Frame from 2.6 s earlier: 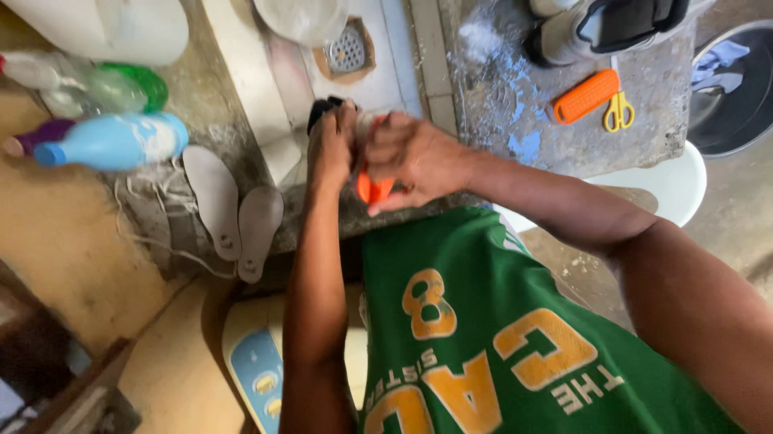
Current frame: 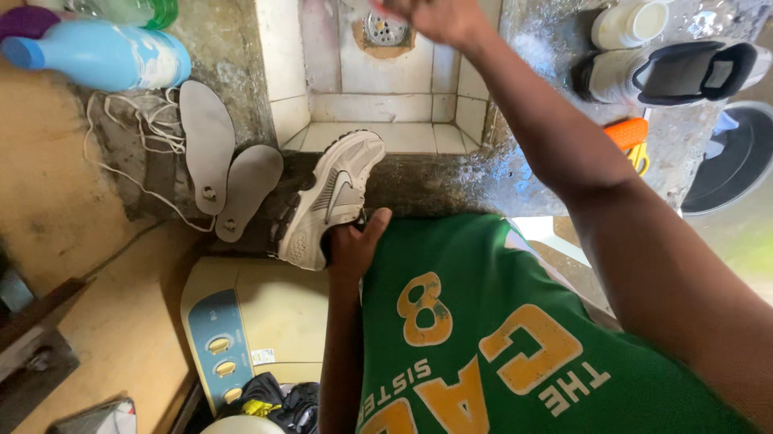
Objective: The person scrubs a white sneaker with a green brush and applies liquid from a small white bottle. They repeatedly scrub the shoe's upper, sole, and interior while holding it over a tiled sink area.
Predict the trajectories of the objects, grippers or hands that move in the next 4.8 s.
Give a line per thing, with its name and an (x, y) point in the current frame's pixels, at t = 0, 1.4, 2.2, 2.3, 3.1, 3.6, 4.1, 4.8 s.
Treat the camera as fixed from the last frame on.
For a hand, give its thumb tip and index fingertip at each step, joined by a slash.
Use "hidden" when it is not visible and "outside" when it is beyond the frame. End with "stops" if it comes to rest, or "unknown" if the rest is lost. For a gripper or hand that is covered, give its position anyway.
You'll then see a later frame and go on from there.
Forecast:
white mesh sneaker: (329, 197) (344, 154) (347, 168) (349, 181) (363, 201) (372, 202) (354, 220) (379, 191)
red-orange oval scrub brush: hidden (361, 157) (387, 76) (384, 80) (368, 103) (402, 124) (373, 76) (446, 166)
left hand: (378, 213)/(358, 199) (273, 193)/(332, 151) (317, 194)/(344, 172) (356, 201)/(360, 182) (378, 218)/(363, 192) (380, 233)/(361, 190) (416, 196)/(388, 195) (405, 237)/(402, 208)
right hand: (391, 30)/(395, 20) (367, 168)/(364, 151) (397, 67)/(405, 52) unknown

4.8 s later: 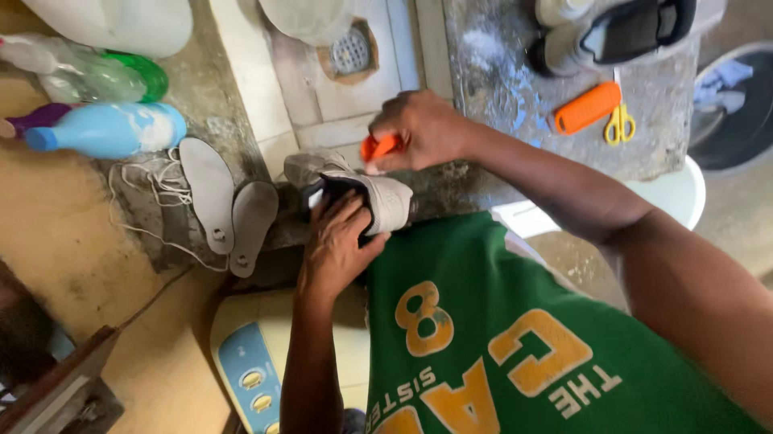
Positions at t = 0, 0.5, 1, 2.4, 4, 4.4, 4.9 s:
white mesh sneaker: (353, 193) (321, 198) (307, 175) (276, 129) (317, 173) stops
red-orange oval scrub brush: (379, 147) (446, 119) (498, 107) stops
small white bottle: hidden hidden outside outside hidden (465, 153) (464, 173)
small white bottle cap: hidden hidden hidden outside hidden (466, 147) (455, 167)
left hand: (386, 233)/(378, 204) (347, 257)/(345, 243) (361, 214)/(311, 199) (218, 134)/(260, 111) (281, 219)/(278, 207) (465, 168)/(455, 133) (463, 174)/(453, 161)
right hand: (377, 174)/(389, 152) (444, 127)/(456, 118) (450, 81)/(459, 24) (400, 93)/(381, 63) outside (455, 172)/(449, 141) (449, 191)/(447, 164)

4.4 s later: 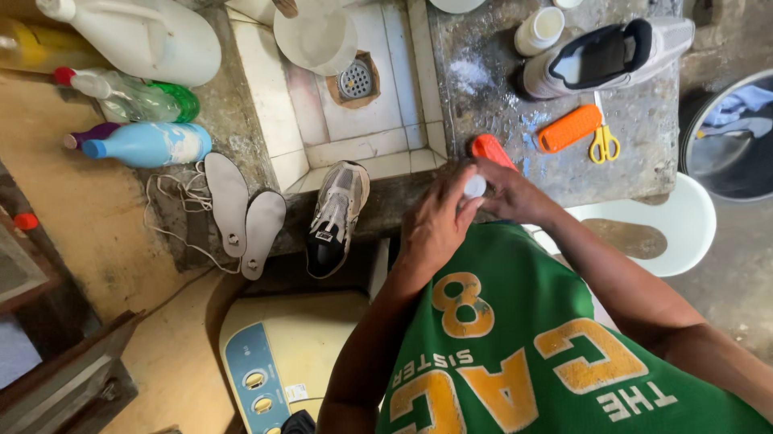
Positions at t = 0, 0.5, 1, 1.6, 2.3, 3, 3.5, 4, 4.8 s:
white mesh sneaker: (337, 218) (337, 218) (337, 218) (337, 218) (337, 218) (337, 218) (337, 218) (353, 196) (347, 212)
small white bottle: (475, 189) (475, 207) (481, 198) (485, 191) (512, 184) (545, 177) (525, 163) (439, 159) (386, 189)
small white bottle cap: (476, 184) (468, 202) (467, 197) (472, 188) (484, 142) (493, 103) (517, 115) stops
left hand: (475, 203)/(466, 172) (476, 208)/(466, 197) (464, 213)/(464, 187) (468, 201)/(472, 176) (500, 174)/(498, 155) (500, 111)/(491, 87) (321, 220)/(321, 215) (298, 201)/(346, 180) (438, 225)/(422, 196)
right hand: (469, 206)/(463, 179) (465, 225)/(463, 199) (457, 222)/(457, 194) (467, 216)/(467, 188) (484, 204)/(492, 176) (508, 197)/(521, 173) (502, 182)/(518, 153) (441, 172)/(431, 141) (375, 200)/(343, 191)

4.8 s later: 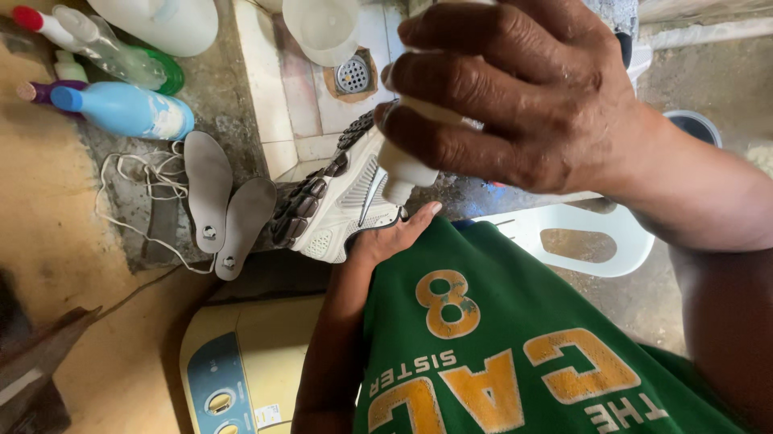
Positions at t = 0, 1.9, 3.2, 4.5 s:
white mesh sneaker: (339, 193) (408, 155) (400, 154) (411, 147)
small white bottle: (417, 139) (492, 60) (508, 92) (482, 115)
left hand: (431, 211)/(418, 177) (310, 178)/(388, 151) (294, 177)/(363, 135) (325, 169)/(402, 138)
right hand: (432, 126)/(403, 109) (513, 81)/(490, 54) (526, 90)/(508, 71) (490, 103)/(455, 94)

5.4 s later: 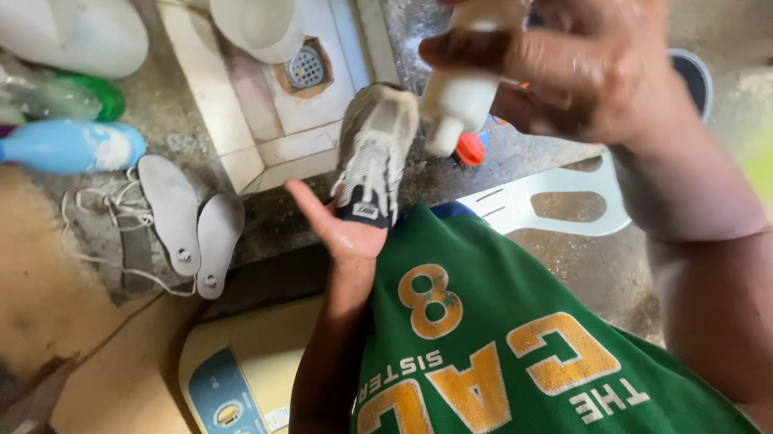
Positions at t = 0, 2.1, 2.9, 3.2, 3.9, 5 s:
white mesh sneaker: (374, 154) (306, 185) (311, 199) (313, 204) (318, 200) (316, 207)
small white bottle: (467, 78) hidden (496, 98) stops
green and white handled brush: hidden hidden (287, 54) (274, 6) (327, 225) (288, 68)
left hand: (292, 186)/(364, 145) (257, 185)/(301, 161) (264, 202)/(305, 175) (258, 208)/(308, 180) (258, 221)/(310, 184) (267, 227)/(312, 189)
right hand: (490, 95)/(466, 52) outside (287, 53)/(279, 58) (296, 28)/outside (360, 210)/(318, 199) (321, 86)/(291, 60)

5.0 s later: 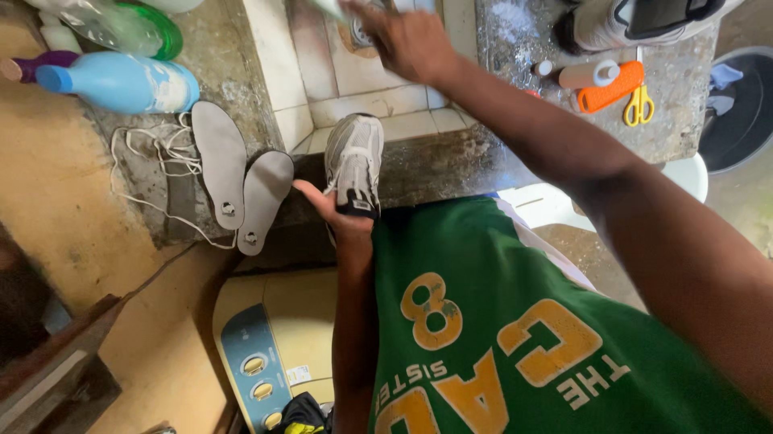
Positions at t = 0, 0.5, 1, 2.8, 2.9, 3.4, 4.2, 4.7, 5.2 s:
white mesh sneaker: (353, 171) (340, 191) (351, 188) (343, 175) (345, 183) (349, 179) (349, 179) (346, 190) (343, 200)
green and white handled brush: (344, 12) (343, 153) (398, 131) hidden hidden (377, 156) (386, 162) (443, 83) (386, 179)
left hand: (301, 185)/(351, 151) (371, 203)/(384, 185) (398, 206)/(397, 188) (381, 189)/(386, 179) (358, 183)/(369, 172) (393, 187)/(397, 172) (410, 194)/(409, 185) (403, 215)/(412, 200) (413, 228)/(403, 219)
right hand: (378, 37)/(350, 2) (395, 155)/(350, 138) (433, 175)/(390, 146) unknown

